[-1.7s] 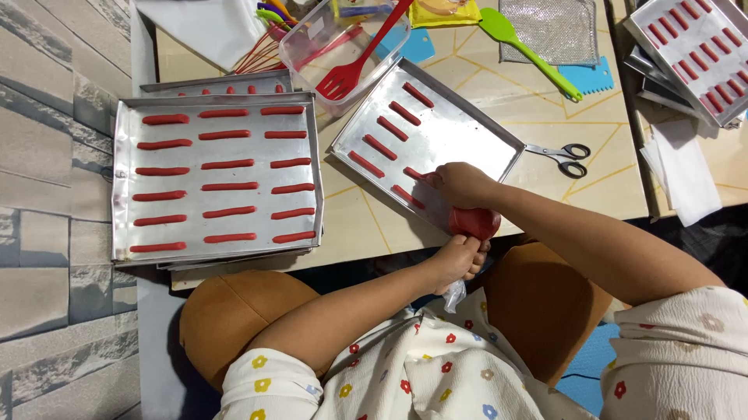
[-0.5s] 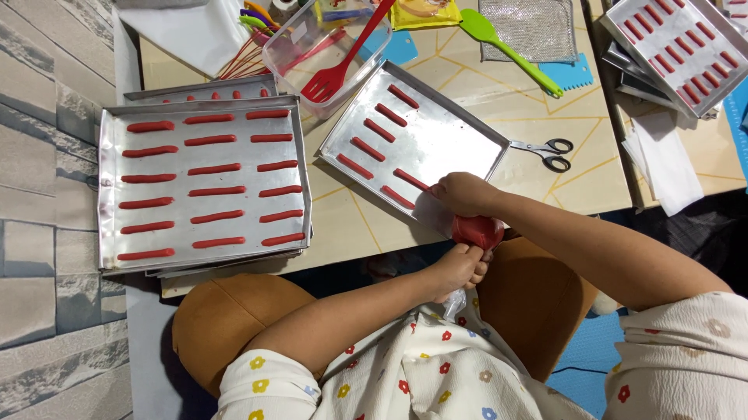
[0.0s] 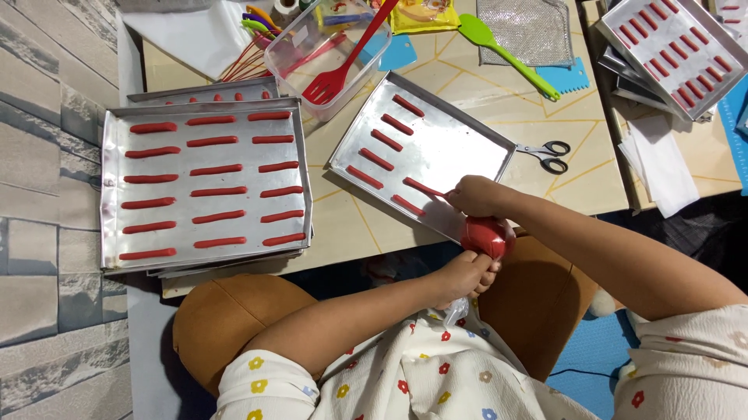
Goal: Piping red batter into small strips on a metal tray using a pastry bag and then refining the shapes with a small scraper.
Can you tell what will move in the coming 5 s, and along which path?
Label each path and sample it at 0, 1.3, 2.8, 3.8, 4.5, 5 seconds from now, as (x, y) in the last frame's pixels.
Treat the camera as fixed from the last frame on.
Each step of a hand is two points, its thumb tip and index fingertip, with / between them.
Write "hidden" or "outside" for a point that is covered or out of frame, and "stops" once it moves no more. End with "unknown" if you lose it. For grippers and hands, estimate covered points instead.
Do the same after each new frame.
pastry bag of red batter: (483, 234) (483, 238) (413, 185) (418, 195) (423, 206) (424, 202)
left hand: (499, 263)/(491, 271) (490, 264)/(496, 275) (411, 213)/(414, 234) (417, 234)/(421, 246) (426, 239)/(428, 256) (426, 239)/(429, 256)
right hand: (450, 197)/(456, 212) (453, 195)/(449, 191) (393, 174)/(396, 158) (400, 153)/(402, 171) (391, 167)/(401, 173) (424, 139)/(402, 161)

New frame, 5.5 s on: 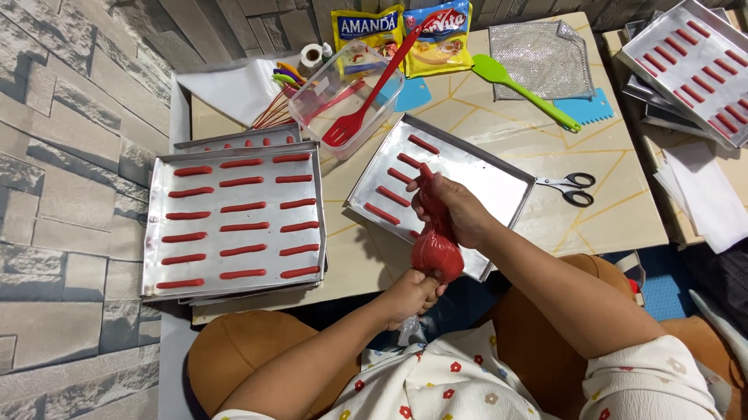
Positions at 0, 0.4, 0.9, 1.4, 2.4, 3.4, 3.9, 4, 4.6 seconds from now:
pastry bag of red batter: (436, 240) (439, 241) (428, 223) (348, 201) (353, 209) (348, 214) (353, 213) (354, 214) (368, 218)
partly filled metal baking tray: (442, 195) (442, 195) (442, 195) (439, 197) (422, 189) (422, 189) (428, 184) (426, 183) (405, 157)
clear plastic container: (345, 99) (345, 99) (345, 99) (345, 99) (339, 99) (527, 38) stops
red slotted spatula: (372, 96) (372, 96) (372, 96) (372, 96) (369, 92) (563, 46) (544, 43) stops
left hand: (441, 277)/(444, 295) (443, 279)/(447, 298) (426, 259)/(431, 286) (363, 238)/(376, 259) (370, 246)/(376, 265) (367, 254)/(373, 246) (372, 253)/(379, 249) (374, 255)/(381, 247) (392, 254)/(392, 268)
right hand: (434, 171)/(409, 190) (437, 170)/(423, 187) (487, 141)/(413, 175) (484, 159)/(480, 152) (391, 91)/(405, 94) (570, 52)/(571, 56) (466, 139)/(468, 138) (464, 143)/(462, 139) (430, 137)/(433, 139)

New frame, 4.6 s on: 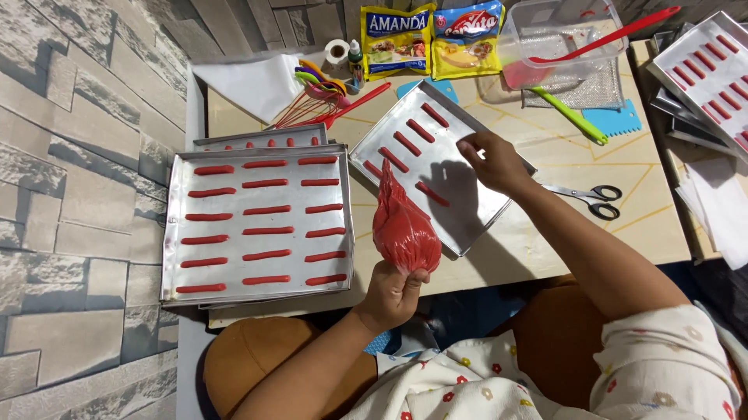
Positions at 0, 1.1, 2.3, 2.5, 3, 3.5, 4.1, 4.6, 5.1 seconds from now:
pastry bag of red batter: (404, 229) (453, 230) (466, 251) (466, 250) (453, 253) (458, 261) (460, 254) (477, 229) (477, 223)
partly filled metal baking tray: (441, 165) (446, 163) (446, 163) (446, 163) (446, 163) (435, 158) (426, 172) stops
left hand: (430, 268)/(428, 281) (455, 267)/(449, 274) (457, 282)/(442, 303) (461, 279)/(448, 302) (483, 285)/(449, 242) (482, 305)/(459, 255) (479, 280)/(461, 247) (504, 254)/(499, 259) (487, 253)/(497, 248)
right hand: (460, 142)/(461, 144) (457, 203)/(430, 198) (436, 220)/(441, 203) (434, 212)/(445, 201) (431, 223)/(430, 199) (524, 164)/(509, 147) (472, 172)/(446, 197) (448, 179)/(451, 179) (434, 187)/(445, 187)

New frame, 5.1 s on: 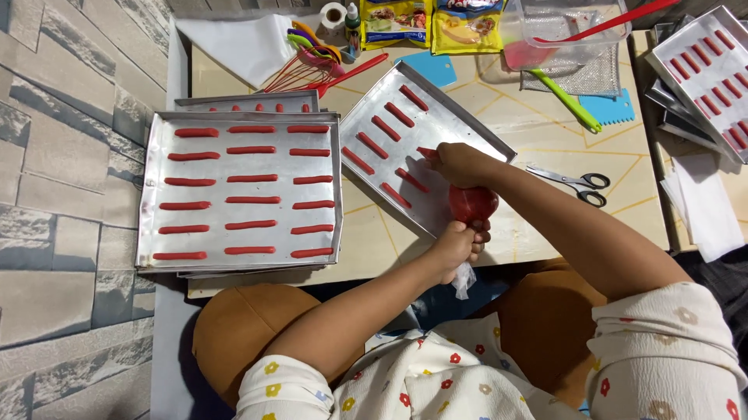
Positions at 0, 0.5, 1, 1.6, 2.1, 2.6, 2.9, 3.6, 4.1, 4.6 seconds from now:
pastry bag of red batter: (470, 201) (466, 201) (468, 203) (477, 208) (483, 215) (488, 217) (490, 220) (497, 184) (489, 181) (478, 191)
left hand: (478, 231)/(488, 227) (476, 230)/(485, 224) (480, 235)/(487, 225) (490, 242)/(496, 232) (493, 246)/(502, 239) (494, 248)/(506, 244) (499, 251)/(509, 247) (497, 218)/(498, 243) (482, 221)/(486, 228) (477, 232)/(484, 235)
right hand: (429, 162)/(440, 163) (421, 169)/(437, 169) (424, 169)/(439, 174) (440, 175)/(450, 179) (448, 179)/(457, 185) (453, 181)/(460, 187) (452, 181)/(461, 188) (491, 137)/(477, 141) (500, 146)/(479, 136) (475, 154)/(468, 160)

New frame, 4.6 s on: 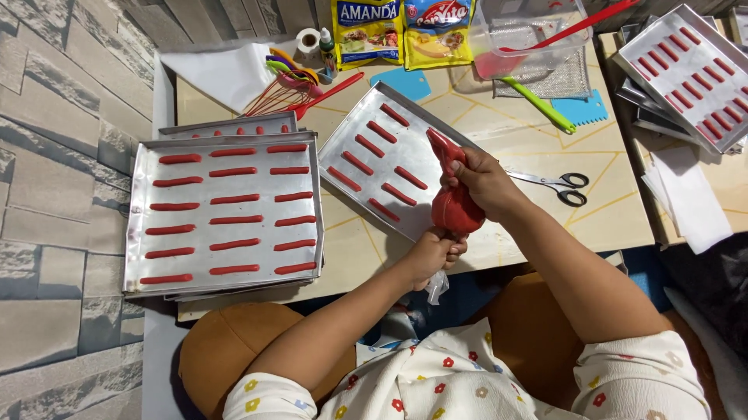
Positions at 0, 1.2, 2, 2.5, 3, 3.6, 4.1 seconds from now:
pastry bag of red batter: (456, 198) (474, 192) (464, 192) (467, 194) (474, 199) (483, 206) (488, 209)
left hand: (460, 238)/(466, 241) (485, 221)/(489, 219) (479, 224)/(483, 210) (485, 227)/(487, 213) (497, 227)/(489, 218) (503, 234)/(499, 226) (503, 240)/(503, 230)
right hand: (449, 163)/(443, 169) (427, 155)/(440, 159) (420, 165)/(434, 166) (425, 167)/(439, 171) (439, 172)/(445, 175) (443, 176)/(452, 182) (447, 177)/(456, 183)

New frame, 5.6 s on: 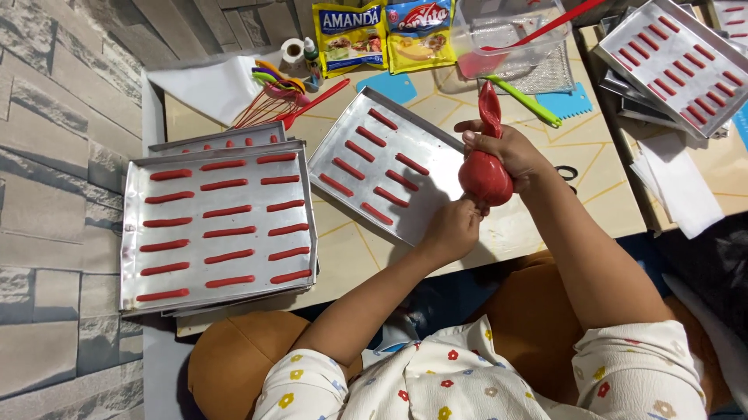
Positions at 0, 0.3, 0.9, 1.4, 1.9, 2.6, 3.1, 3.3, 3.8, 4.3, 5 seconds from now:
pastry bag of red batter: (485, 167) (482, 167) (474, 167) (477, 176) (478, 178) (470, 183) (457, 178) (456, 179) (459, 180) (465, 183) (473, 188)
left hand: (479, 213)/(477, 223) (475, 209)/(469, 230) (471, 211)/(472, 226) (479, 215)/(476, 231) (482, 215)/(490, 223) (478, 213)/(477, 210) (472, 208)/(474, 197) (471, 210)/(473, 197) (472, 216)/(470, 202) (478, 217)/(479, 204) (487, 216)/(488, 210)
right hand: (466, 135)/(462, 125) (470, 124)/(470, 142) (476, 123)/(463, 125) (469, 131)/(464, 137) (467, 132)/(459, 136) (431, 147)/(445, 150) (422, 145)/(436, 148) (422, 145)/(434, 150) (423, 148)/(438, 152) (432, 151)/(443, 154) (443, 155)/(455, 160)

